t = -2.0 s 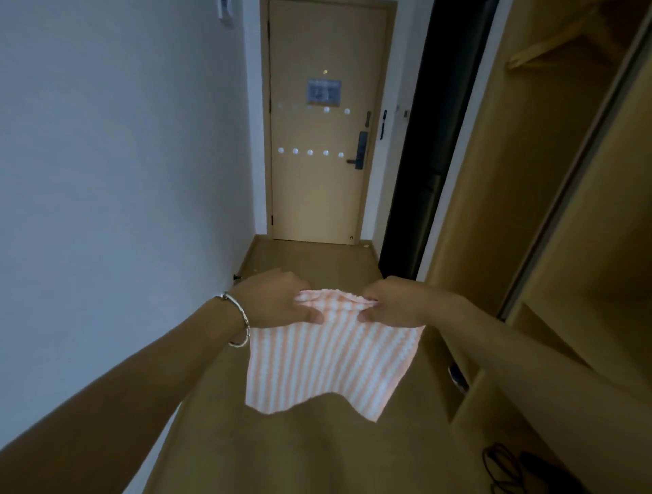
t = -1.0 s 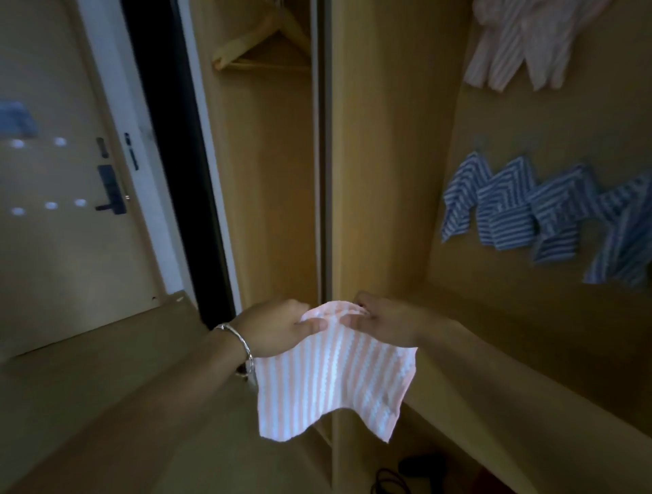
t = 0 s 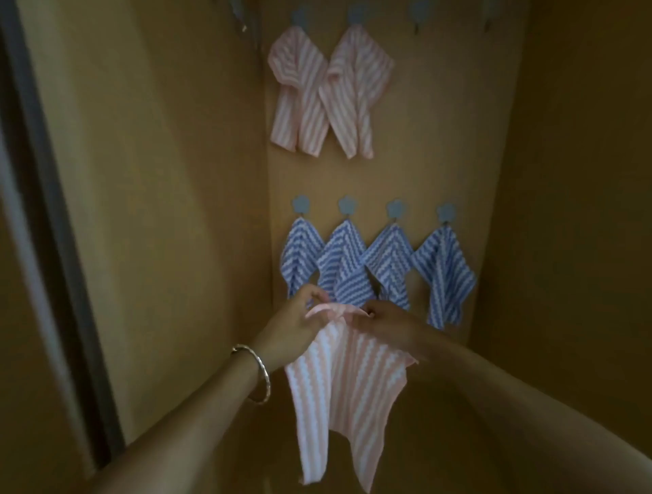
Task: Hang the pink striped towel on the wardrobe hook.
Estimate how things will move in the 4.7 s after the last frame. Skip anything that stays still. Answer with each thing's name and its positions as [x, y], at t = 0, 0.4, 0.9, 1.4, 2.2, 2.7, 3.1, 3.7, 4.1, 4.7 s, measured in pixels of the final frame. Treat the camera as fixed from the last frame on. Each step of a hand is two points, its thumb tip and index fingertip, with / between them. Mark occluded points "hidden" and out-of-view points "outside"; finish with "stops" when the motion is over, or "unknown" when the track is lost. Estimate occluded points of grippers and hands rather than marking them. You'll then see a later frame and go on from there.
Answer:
pink striped towel: [344, 385] [382, 268] [408, 150] [420, 94] [422, 115] [419, 70] [411, 110] [411, 110] hidden hidden
left hand: [343, 309]/[334, 303] [376, 235]/[368, 217] [405, 80]/[404, 80] [402, 26]/[413, 4] [415, 93]/[420, 46] [405, 143]/[409, 104] [374, 194]/[375, 154] [325, 298]/[335, 276] [291, 396]/[300, 372] outside
right hand: [341, 312]/[356, 326] [383, 230]/[394, 239] [428, 99]/[423, 93] [437, 23]/[434, 6] [418, 68]/[421, 39] [403, 125]/[401, 102] [370, 180]/[361, 169] [324, 287]/[318, 282] [293, 386]/[283, 383] outside

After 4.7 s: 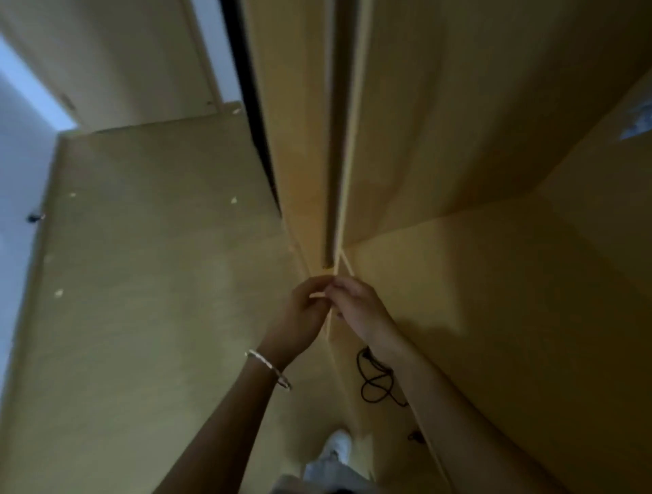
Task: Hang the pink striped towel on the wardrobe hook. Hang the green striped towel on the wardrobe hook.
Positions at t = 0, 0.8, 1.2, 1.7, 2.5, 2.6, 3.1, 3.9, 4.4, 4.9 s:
left hand: [325, 303]/[338, 282] outside outside unknown
right hand: [329, 287]/[317, 283] outside outside unknown

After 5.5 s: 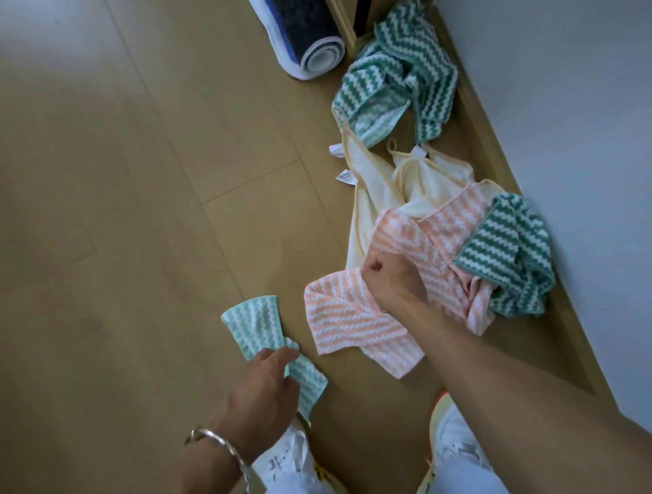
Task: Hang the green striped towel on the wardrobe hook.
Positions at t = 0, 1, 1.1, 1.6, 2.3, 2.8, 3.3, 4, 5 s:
pink striped towel: [416, 260] [424, 265] [424, 290] hidden hidden hidden hidden hidden hidden
left hand: [300, 353]/[306, 328] [330, 356]/[340, 326] [348, 342]/[363, 300] unknown
right hand: [368, 264]/[365, 277] [393, 280]/[406, 304] [429, 262]/[439, 293] unknown

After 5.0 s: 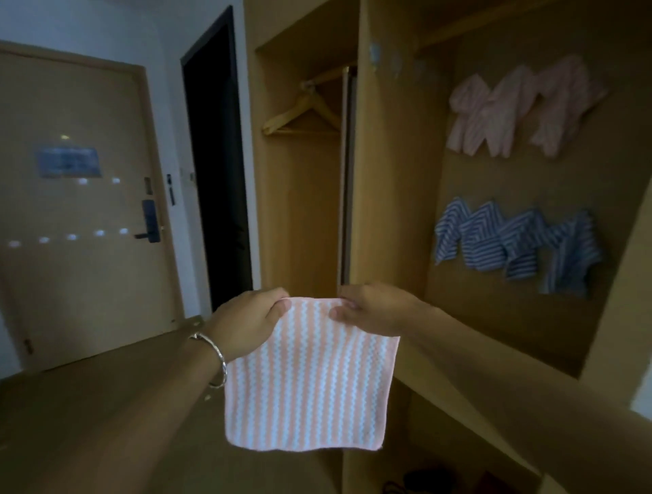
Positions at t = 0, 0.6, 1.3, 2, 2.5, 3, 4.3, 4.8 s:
pink striped towel: [309, 377] [417, 286] [469, 228] [560, 159] [635, 116] outside outside outside
left hand: [288, 297]/[289, 310] [427, 247]/[403, 243] [476, 190]/[469, 194] [573, 103]/[578, 92] [617, 66]/[642, 44] outside [593, 161]/[607, 144] [517, 255]/[526, 253]
right hand: [327, 311]/[346, 314] [427, 232]/[438, 239] [480, 193]/[489, 206] [585, 117]/[585, 108] outside outside [596, 155]/[600, 144] [519, 248]/[524, 252]

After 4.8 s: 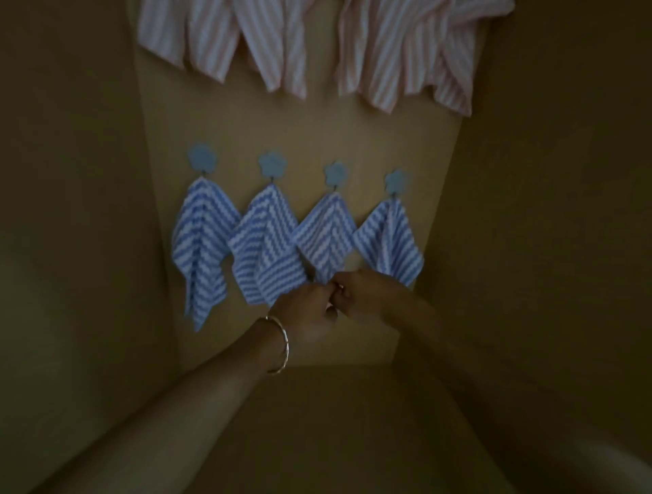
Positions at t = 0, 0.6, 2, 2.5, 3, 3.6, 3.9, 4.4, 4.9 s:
left hand: [335, 305]/[340, 293] outside/[232, 470] unknown
right hand: [332, 288]/[334, 289] outside/[224, 482] unknown

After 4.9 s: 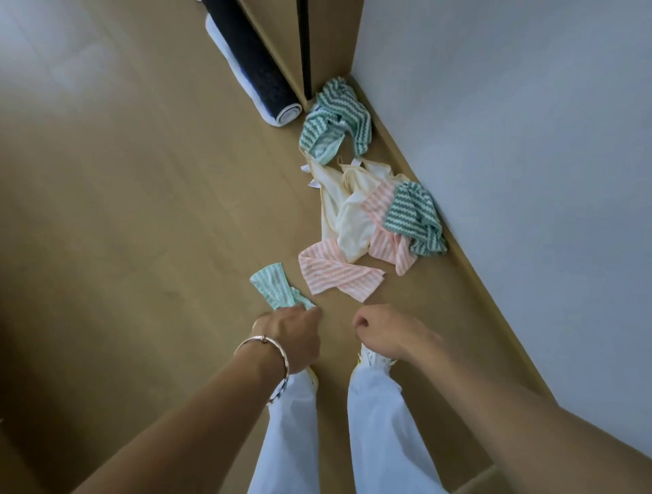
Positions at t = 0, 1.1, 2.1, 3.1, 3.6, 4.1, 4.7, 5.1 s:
pink striped towel: [336, 273] [330, 276] outside hidden hidden hidden hidden hidden
left hand: [309, 327]/[318, 313] [311, 296]/[317, 289] outside unknown
right hand: [359, 321]/[355, 325] [347, 281]/[343, 275] outside unknown

